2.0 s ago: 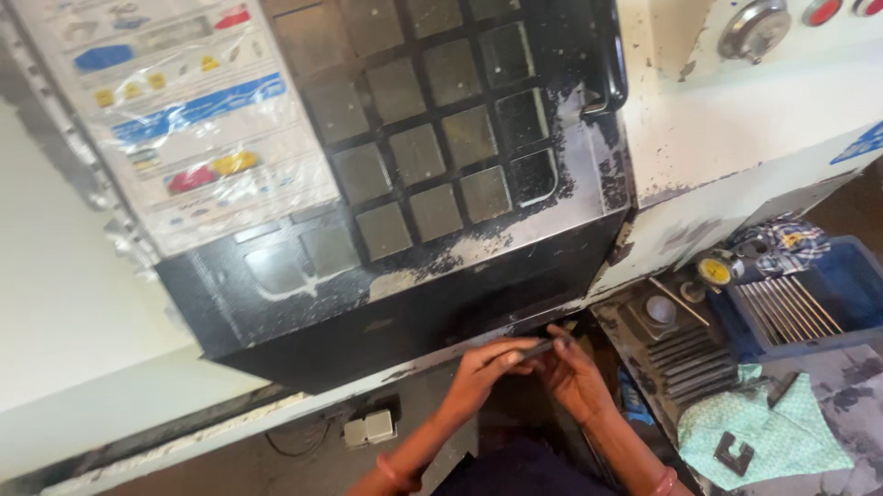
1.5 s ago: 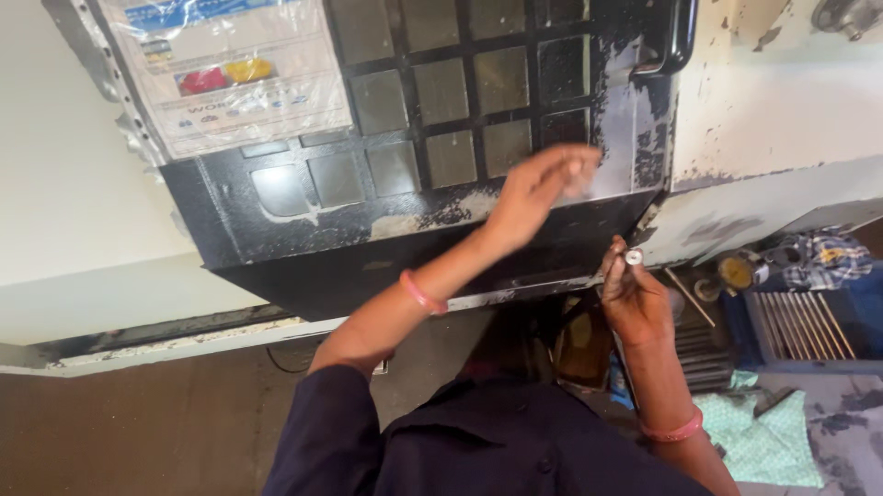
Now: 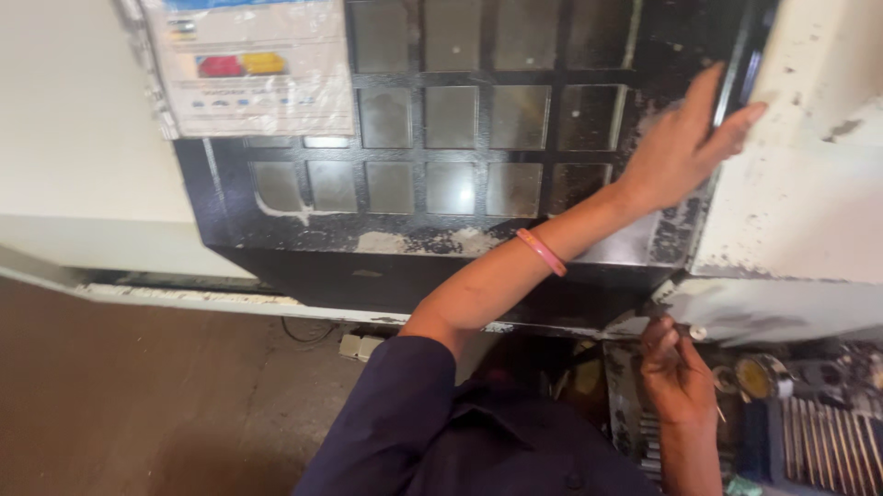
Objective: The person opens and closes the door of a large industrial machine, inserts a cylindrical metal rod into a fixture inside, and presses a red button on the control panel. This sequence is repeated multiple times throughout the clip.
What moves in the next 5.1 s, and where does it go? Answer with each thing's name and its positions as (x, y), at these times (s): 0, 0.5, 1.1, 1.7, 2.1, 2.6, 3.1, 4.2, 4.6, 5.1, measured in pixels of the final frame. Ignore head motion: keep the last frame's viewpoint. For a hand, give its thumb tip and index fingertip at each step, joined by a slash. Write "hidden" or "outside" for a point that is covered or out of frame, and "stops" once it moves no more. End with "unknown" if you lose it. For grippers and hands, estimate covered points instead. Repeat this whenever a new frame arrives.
dark cylindrical metal rod: (683, 328) (690, 324) (668, 331) (645, 338) (647, 340) (645, 340) (639, 336) (640, 341) stops
right hand: (687, 331)/(674, 316) (698, 327)/(702, 315) (677, 333)/(673, 323) (658, 339)/(651, 332) (663, 340)/(653, 333) (660, 344)/(650, 334) (656, 342)/(648, 332) (657, 347)/(648, 339) stops

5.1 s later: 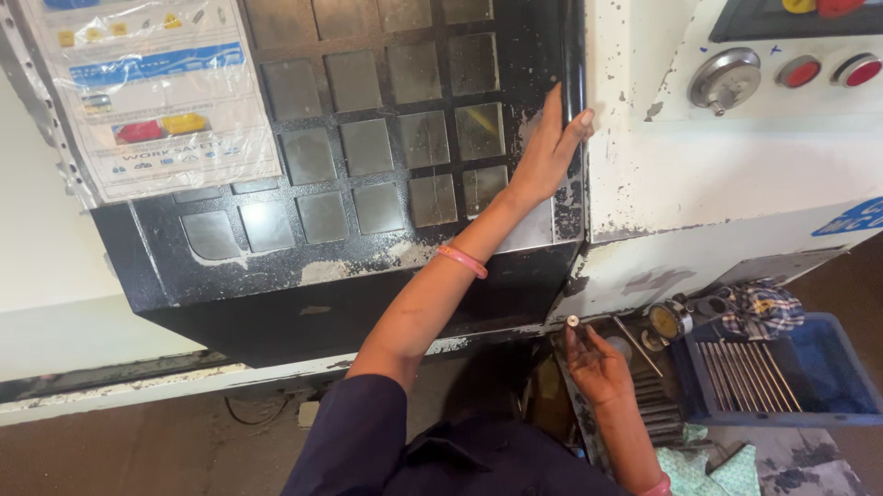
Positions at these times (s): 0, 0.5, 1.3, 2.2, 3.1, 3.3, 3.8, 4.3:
black sliding machine door with grid window: (364, 143) (364, 143) (375, 144) (358, 143) (281, 159) (246, 152) (186, 174) (207, 188)
dark cylindrical metal rod: (573, 327) (572, 326) (580, 334) (584, 354) (548, 248) (523, 180) (463, 106) (461, 104)
metal rod with shiny machined end: hidden hidden hidden hidden hidden hidden (441, 71) (461, 83)
left hand: (591, 111)/(577, 76) (592, 111)/(575, 78) (606, 116)/(593, 81) (599, 117)/(586, 89) (500, 145)/(479, 116) (472, 148)/(449, 125) (419, 161)/(391, 147) (431, 179)/(401, 165)
right hand: (591, 329)/(580, 323) (588, 329)/(580, 324) (591, 333)/(581, 325) (605, 353)/(602, 343) (550, 228)/(551, 222) (520, 172)/(520, 171) (469, 83)/(460, 88) (478, 75)/(473, 75)

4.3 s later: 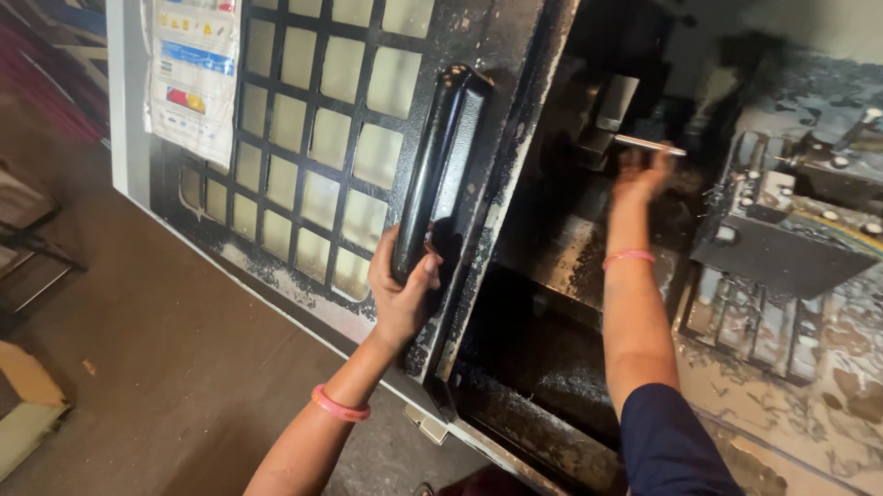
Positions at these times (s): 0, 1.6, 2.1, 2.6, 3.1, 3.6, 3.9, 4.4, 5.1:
black sliding machine door with grid window: (286, 179) (311, 191) (350, 226) (343, 225) (317, 188) (309, 179) (311, 144) stops
dark cylindrical metal rod: (637, 168) (662, 151) (660, 153) (657, 154) (655, 155) stops
metal rod with shiny machined end: (646, 145) (638, 196) (627, 200) (616, 203) (627, 198) (628, 191) (623, 186) (638, 187) (651, 177)
left hand: (432, 256)/(419, 226) (448, 268)/(432, 230) (450, 259)/(434, 217) (443, 261)/(421, 222) (441, 266)/(428, 228) (447, 274)/(435, 240) (447, 277)/(435, 241) (447, 275)/(434, 238) (450, 284)/(438, 253)
right hand: (675, 141)/(674, 138) (630, 180)/(689, 152) unknown

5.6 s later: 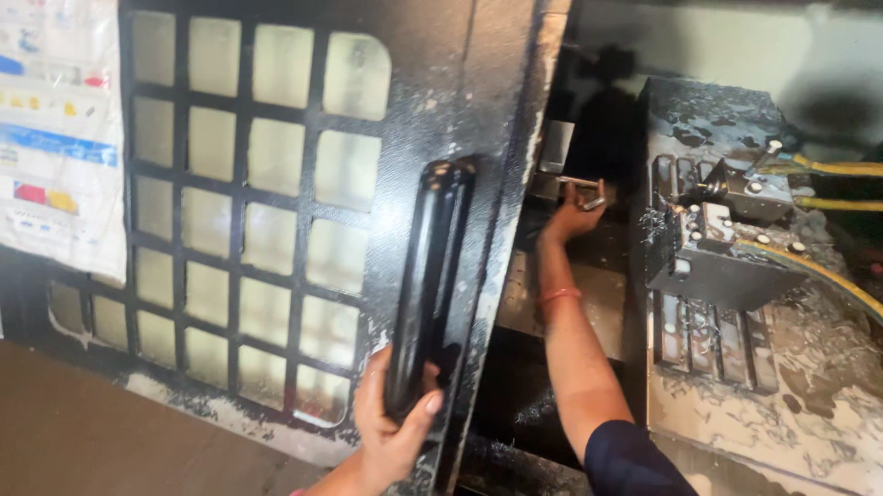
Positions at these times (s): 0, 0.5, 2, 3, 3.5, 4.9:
black sliding machine door with grid window: (214, 227) (217, 226) (269, 208) (391, 253) (400, 260) (397, 268)
metal rod with shiny machined end: (586, 207) (593, 208) outside hidden hidden outside
left hand: (435, 391)/(407, 344) (441, 395)/(419, 347) (421, 352)/(377, 288) (646, 454)/(623, 329) (656, 448)/(640, 344) outside
right hand: (567, 185)/(599, 181) (570, 186)/(600, 181) outside outside outside outside

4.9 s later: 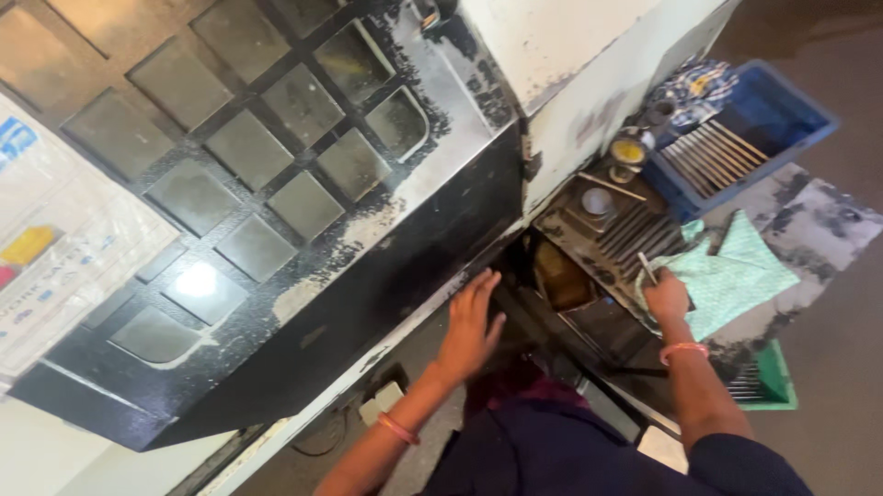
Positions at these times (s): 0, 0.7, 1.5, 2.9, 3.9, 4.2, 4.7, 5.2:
metal rod with shiny machined end: (651, 273) (648, 259) (659, 270) (652, 284) (599, 205) (579, 192) (587, 187) (585, 182)
left hand: (502, 318)/(494, 274) (517, 341)/(513, 316) (571, 353)/(567, 331) (625, 305)/(617, 299) (513, 349)/(513, 340) (500, 333)/(495, 321) (387, 261)/(367, 244) (385, 264)/(369, 243)
right hand: (644, 273)/(652, 270) (644, 264)/(648, 249) (641, 274)/(637, 263) (651, 290)/(652, 276) (590, 219)/(594, 197) (576, 204)/(581, 182) stops

